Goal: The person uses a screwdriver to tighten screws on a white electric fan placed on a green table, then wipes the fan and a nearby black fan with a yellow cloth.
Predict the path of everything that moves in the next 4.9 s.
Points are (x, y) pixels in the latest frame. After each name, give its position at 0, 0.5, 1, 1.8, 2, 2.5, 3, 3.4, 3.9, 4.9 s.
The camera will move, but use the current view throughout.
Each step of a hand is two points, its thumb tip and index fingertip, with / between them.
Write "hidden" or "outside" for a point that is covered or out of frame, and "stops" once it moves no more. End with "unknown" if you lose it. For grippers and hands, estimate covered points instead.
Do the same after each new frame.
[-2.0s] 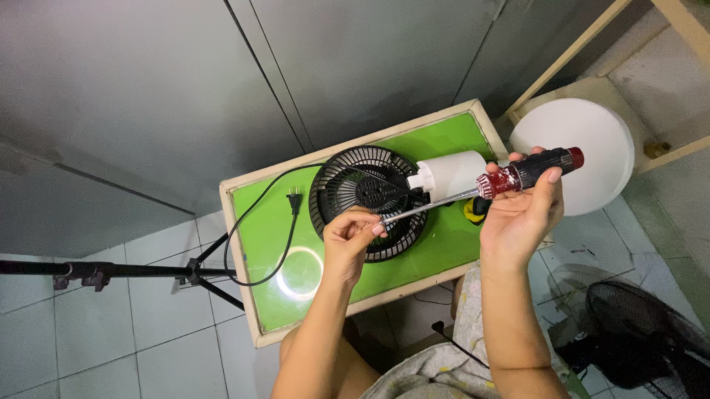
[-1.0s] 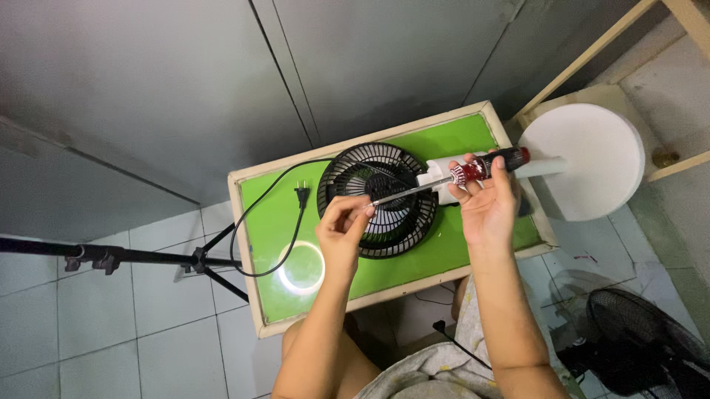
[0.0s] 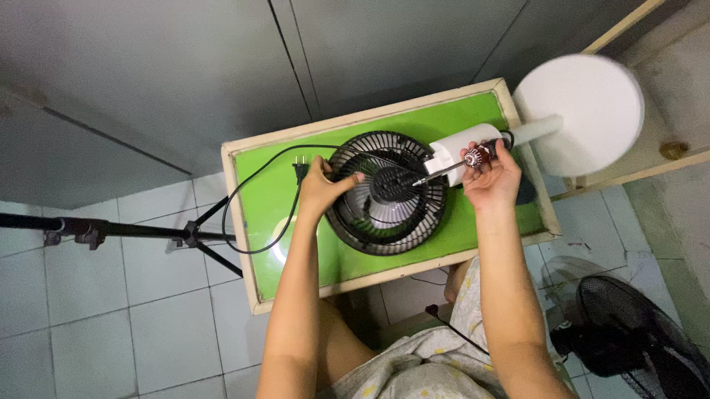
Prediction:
red and black screwdriver: (473, 157) (488, 157) (490, 159) (501, 157) (502, 161) (505, 159) (501, 166) (468, 182) (418, 187) (497, 175)
white fan with black grille: (448, 161) (460, 171) (463, 173) (472, 174) (476, 176) (478, 175) (477, 182) (475, 191) (451, 167) (443, 176)
left hand: (359, 178)/(329, 172) (359, 203)/(346, 219) (375, 178)/(377, 167) (395, 184)/(387, 182) (401, 193)/(395, 183) (407, 200)/(395, 177) (424, 211)/(412, 175) (390, 233)/(382, 177) (341, 247)/(345, 193) (356, 214)/(342, 183)
right hand: (502, 144)/(487, 144) (517, 142)/(498, 144) (520, 145)/(500, 146) (533, 142)/(511, 144) (540, 144)/(518, 145) (551, 149)/(534, 143) (546, 160)/(525, 153) (510, 175)/(491, 165) (459, 175)/(440, 164) (548, 185)/(551, 162)

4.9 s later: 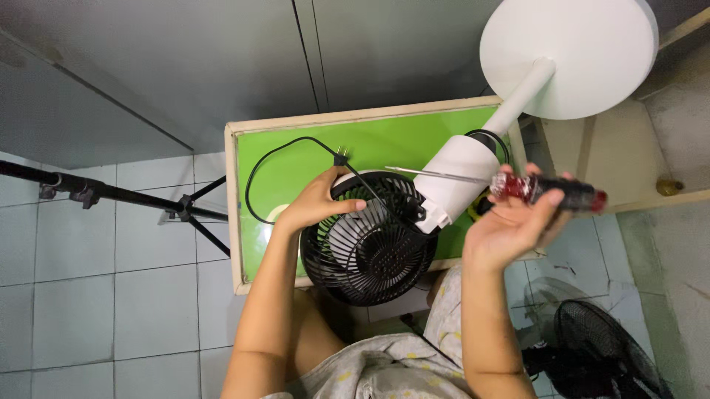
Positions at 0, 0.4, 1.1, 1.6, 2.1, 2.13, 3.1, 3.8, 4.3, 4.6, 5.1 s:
red and black screwdriver: (507, 185) (488, 211) (437, 215) (430, 207) (415, 164) (415, 163) (393, 126) (401, 129) stops
white fan with black grille: (451, 181) (453, 182) (452, 176) (453, 175) (450, 171) (451, 170) (456, 150) stops
left hand: (359, 207)/(349, 176) (359, 210)/(348, 179) (358, 210)/(348, 178) (358, 206)/(348, 175) (365, 174)/(354, 169) (364, 173)/(355, 169) (392, 146)/(386, 119) (401, 150)/(390, 127) (393, 148)/(384, 124) (397, 148)/(393, 129) (399, 150)/(392, 128)
right hand: (558, 201)/(563, 179) (519, 227)/(553, 211) (441, 229)/(476, 210) (417, 214)/(450, 191) (404, 172)/(421, 145) (403, 170)/(420, 144) (378, 131)/(394, 99) (384, 115)/(402, 107) (388, 130)/(406, 110) (400, 128)/(397, 104) (400, 129)/(395, 99)

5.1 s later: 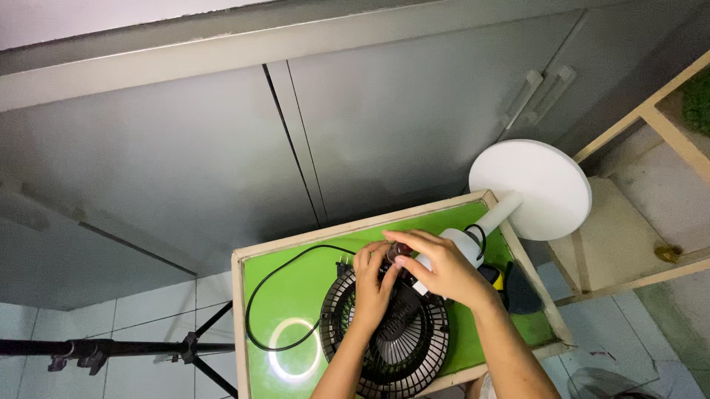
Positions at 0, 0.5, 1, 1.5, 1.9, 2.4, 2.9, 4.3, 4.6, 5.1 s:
red and black screwdriver: (396, 252) (395, 253) (398, 250) (402, 251) (403, 252) (408, 246) (409, 246) (396, 252) (395, 256) (394, 296)
white fan with black grille: (451, 254) (451, 254) (451, 254) (451, 254) (451, 254) (451, 254) (451, 254) (447, 261) (444, 267) (459, 274)
left hand: (399, 266)/(390, 246) (398, 268)/(388, 247) (399, 268)/(388, 248) (398, 268)/(386, 246) (399, 269)/(391, 247) (401, 265)/(391, 247) (401, 265)/(390, 244) (405, 263)/(391, 258) (402, 269)/(388, 262) (400, 304)/(394, 281)
right hand: (399, 260)/(390, 234) (398, 265)/(393, 239) (395, 262)/(399, 238) (387, 258)/(404, 240) (394, 268)/(397, 244) (398, 257)/(406, 231) (404, 258)/(416, 236) (472, 269)/(459, 276) (454, 257)/(440, 257) (467, 275)/(469, 260)

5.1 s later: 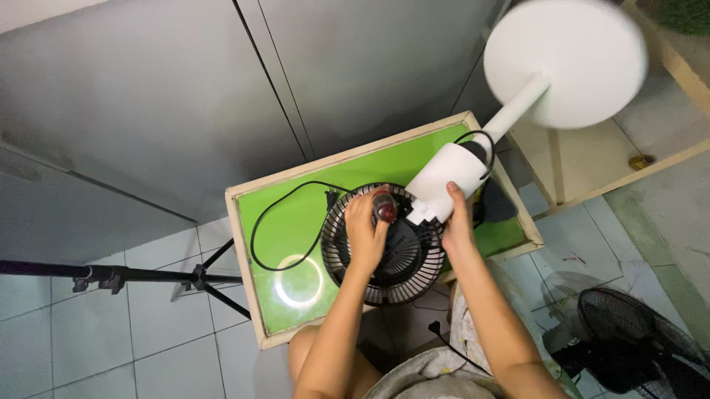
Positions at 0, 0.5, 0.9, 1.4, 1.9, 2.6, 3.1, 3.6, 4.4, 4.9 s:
red and black screwdriver: (384, 206) (404, 237) (399, 244) (394, 250) (375, 262) (388, 266) (400, 257) (408, 269) stops
white fan with black grille: (444, 183) (463, 181) (453, 179) (450, 182) (444, 197) (436, 223) stops
left hand: (389, 212)/(383, 193) (407, 231)/(402, 213) (413, 234)/(400, 196) (407, 222)/(391, 193) (397, 226)/(385, 211) (387, 263)/(395, 246) (389, 264)/(392, 248) (393, 289)/(385, 247) (388, 292)/(380, 248) (390, 289)/(378, 249)
right hand: (452, 188)/(454, 179) (473, 187)/(476, 163) (468, 191)/(455, 174) (473, 191)/(451, 179) (462, 197)/(455, 185) (458, 214)/(442, 213) (421, 281)/(438, 230) (404, 284)/(396, 253) (399, 281)/(404, 242) (388, 275)/(405, 250)

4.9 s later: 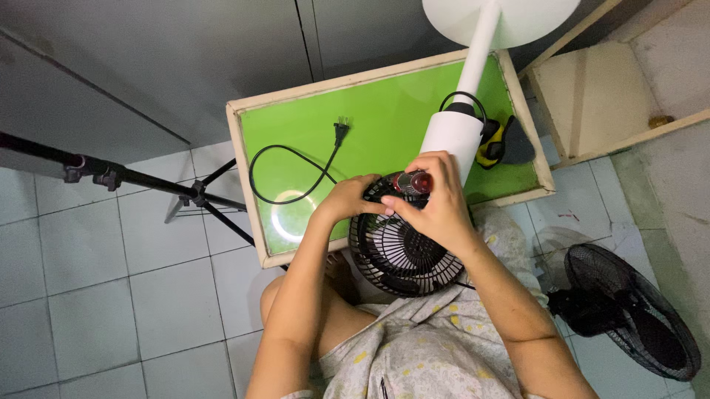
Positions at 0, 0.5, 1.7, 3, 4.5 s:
red and black screwdriver: (412, 184) (408, 178) (410, 182) (429, 165) (405, 181)
left hand: (389, 215)/(380, 177) (387, 211)/(376, 176) (391, 187)/(394, 180) (368, 187)/(373, 181) (372, 190)/(377, 179)
right hand: (392, 193)/(413, 166) (397, 183)/(419, 157) (398, 196)/(420, 160) (425, 175)/(463, 135) (396, 186)/(413, 162)

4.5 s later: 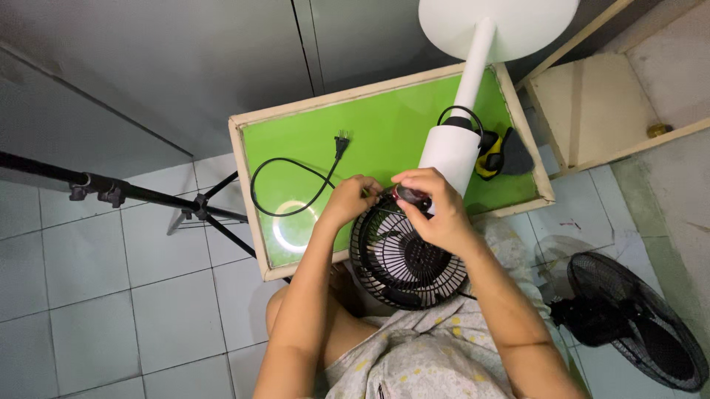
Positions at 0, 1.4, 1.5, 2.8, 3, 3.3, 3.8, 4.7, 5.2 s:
red and black screwdriver: (406, 194) (406, 190) (405, 190) (407, 162) (402, 160) (393, 158) (387, 156) (427, 147) (481, 134)
white fan with black grille: (448, 158) (445, 161) (445, 161) (446, 139) (443, 140) (440, 144) (440, 146) (432, 143) (432, 143)
left hand: (374, 201)/(378, 191) (388, 245)/(372, 191) (390, 240)/(375, 190) (363, 140)/(351, 140) (361, 143)/(355, 146) (370, 155)/(359, 159) (363, 162)/(354, 163) (356, 156)/(357, 146) (373, 170)/(369, 145)
right hand: (397, 199)/(413, 176) (399, 201)/(418, 175) (399, 201)/(416, 174) (399, 171)/(434, 147) (393, 170)/(423, 140) (382, 169)/(409, 138) (372, 163)/(395, 138) (434, 153)/(490, 133) (523, 122)/(547, 115)

